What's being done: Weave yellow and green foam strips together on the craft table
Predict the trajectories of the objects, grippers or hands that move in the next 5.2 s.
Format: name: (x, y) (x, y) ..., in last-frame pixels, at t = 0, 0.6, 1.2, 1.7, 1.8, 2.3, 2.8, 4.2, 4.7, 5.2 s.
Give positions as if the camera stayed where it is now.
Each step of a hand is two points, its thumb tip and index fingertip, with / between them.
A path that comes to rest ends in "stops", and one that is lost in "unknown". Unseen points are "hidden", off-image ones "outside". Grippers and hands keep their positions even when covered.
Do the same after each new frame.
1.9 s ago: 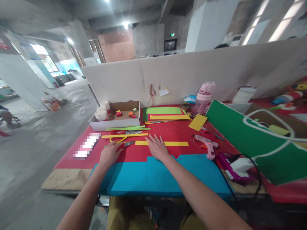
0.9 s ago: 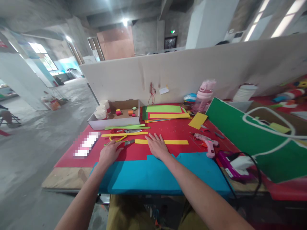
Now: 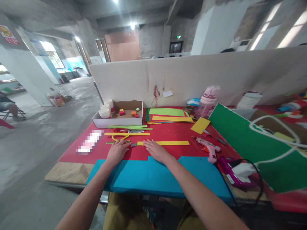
red-handled craft knife: (131, 146) (134, 147) (131, 147) (133, 146) (134, 147) (136, 146) (136, 146) (139, 145) stops
left hand: (128, 148)/(131, 143) (130, 149)/(134, 145) (128, 149)/(131, 144) (132, 147)/(135, 143) (132, 148)/(135, 144) (133, 149)/(136, 145) (134, 148)/(136, 144) (135, 148)/(139, 144) (136, 147)/(139, 143) (138, 146)/(142, 143)

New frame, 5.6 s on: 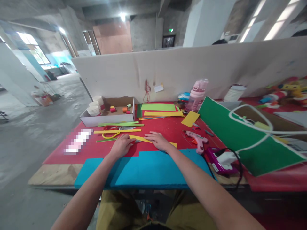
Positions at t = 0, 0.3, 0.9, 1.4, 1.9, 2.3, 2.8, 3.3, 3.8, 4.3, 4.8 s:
yellow foam strip: (150, 141) (150, 141) (147, 140) (149, 140) (150, 140) (149, 141) (145, 139) (145, 139) (144, 139) (143, 138) (144, 141)
red-handled craft knife: (135, 141) (136, 141) (137, 143) (140, 142) (143, 142) (144, 144) (141, 142) (140, 142) (142, 143) (141, 143) (140, 145)
left hand: (131, 143)/(135, 140) (133, 144)/(136, 140) (134, 145)/(138, 141) (136, 144)/(140, 140) (138, 144)/(142, 140) (141, 144)/(145, 141) (137, 144)/(142, 140) (136, 144)/(140, 140) (139, 144)/(143, 141) (137, 146)/(141, 142) (136, 146)/(139, 143)
right hand: (151, 140)/(143, 138) (152, 140)/(143, 138) (153, 139)/(146, 137) (160, 142)/(152, 139) (161, 142)/(152, 139) (161, 142)/(152, 139) (155, 141)/(146, 138) (160, 142)/(154, 140) stops

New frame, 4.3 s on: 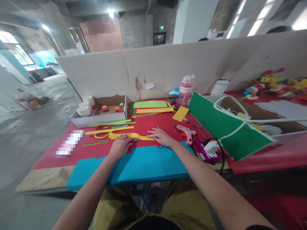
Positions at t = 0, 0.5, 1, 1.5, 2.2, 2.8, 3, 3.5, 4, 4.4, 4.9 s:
yellow foam strip: (136, 135) (136, 138) (146, 132) (142, 133) (141, 135) stops
red-handled craft knife: (134, 140) (133, 142) (140, 135) (138, 137) (139, 139) (139, 139) (138, 140) (140, 141) (143, 141) (145, 142) (141, 140)
left hand: (130, 143)/(133, 139) (129, 144)/(132, 140) (139, 137)/(142, 133) (136, 137)/(140, 135) (136, 139)/(141, 136) (135, 141)/(140, 138) (135, 142)/(139, 138) (137, 142)/(141, 139) (139, 142)/(144, 139) (141, 144)/(145, 139) (137, 142)/(141, 138)
right hand: (151, 138)/(146, 137) (152, 138)/(146, 136) (157, 139)/(155, 137) (155, 139)/(149, 135) (155, 138)/(149, 135) (155, 138)/(149, 137) (155, 139)/(149, 137) (156, 138)/(149, 137) (159, 139)/(150, 137) (160, 139)/(150, 137) (153, 135)/(150, 133)

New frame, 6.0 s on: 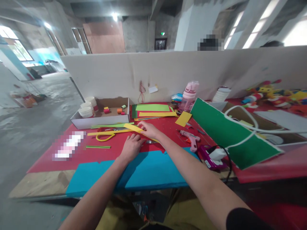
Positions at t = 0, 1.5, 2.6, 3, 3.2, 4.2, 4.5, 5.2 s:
yellow foam strip: (142, 132) (149, 134) (149, 134) (149, 135) (149, 134) (149, 135) (147, 134) (149, 131)
red-handled craft knife: (145, 142) (148, 139) (152, 140) (153, 141) (154, 141) (136, 140) (110, 141) (102, 144)
left hand: (142, 144)/(146, 140) (143, 140)/(147, 137) (148, 141)/(152, 138) (150, 141)/(153, 139) (150, 142)/(154, 139) (131, 143)/(134, 139) (112, 140)/(118, 134) (139, 130)/(139, 130)
right hand: (141, 132)/(137, 127) (162, 139)/(159, 137) (163, 138)/(158, 137) (164, 138)/(159, 137) (164, 138)/(158, 137) (164, 138)/(160, 138) (158, 134)/(156, 134) (141, 131)/(137, 129)

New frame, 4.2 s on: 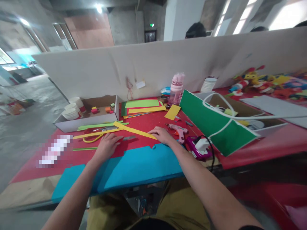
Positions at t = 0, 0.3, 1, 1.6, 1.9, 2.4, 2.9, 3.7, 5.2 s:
yellow foam strip: (137, 132) (136, 131) (137, 128) (133, 123) (137, 128) (133, 131) (130, 132) stops
red-handled craft knife: (123, 139) (97, 142) (89, 145) stops
left hand: (118, 142)/(122, 137) (99, 140)/(106, 133) (127, 128)/(128, 128) (133, 131)/(133, 131) (130, 127)/(131, 128) (133, 131)/(133, 134) (130, 126)/(129, 131) stops
right hand: (152, 134)/(148, 134) (146, 130)/(144, 130) (127, 129)/(124, 127) (133, 122)/(133, 126) (135, 122)/(134, 124) (130, 125)/(129, 127) stops

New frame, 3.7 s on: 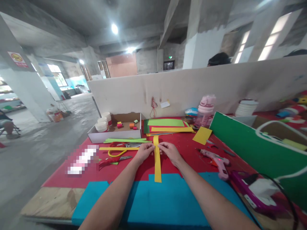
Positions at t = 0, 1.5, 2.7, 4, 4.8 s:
yellow foam strip: (157, 155) (157, 154) (156, 155) (159, 154) (167, 153)
yellow foam strip: hidden hidden hidden (167, 159) (172, 164)
left hand: (157, 146)/(155, 151) (156, 146)/(156, 149) (156, 148)/(155, 152) (156, 145)/(155, 149) (166, 159)/(164, 165)
right hand: (158, 145)/(157, 147) (158, 145)/(158, 147) (158, 146)/(158, 147) (160, 146)/(162, 147) (164, 139)/(159, 141)

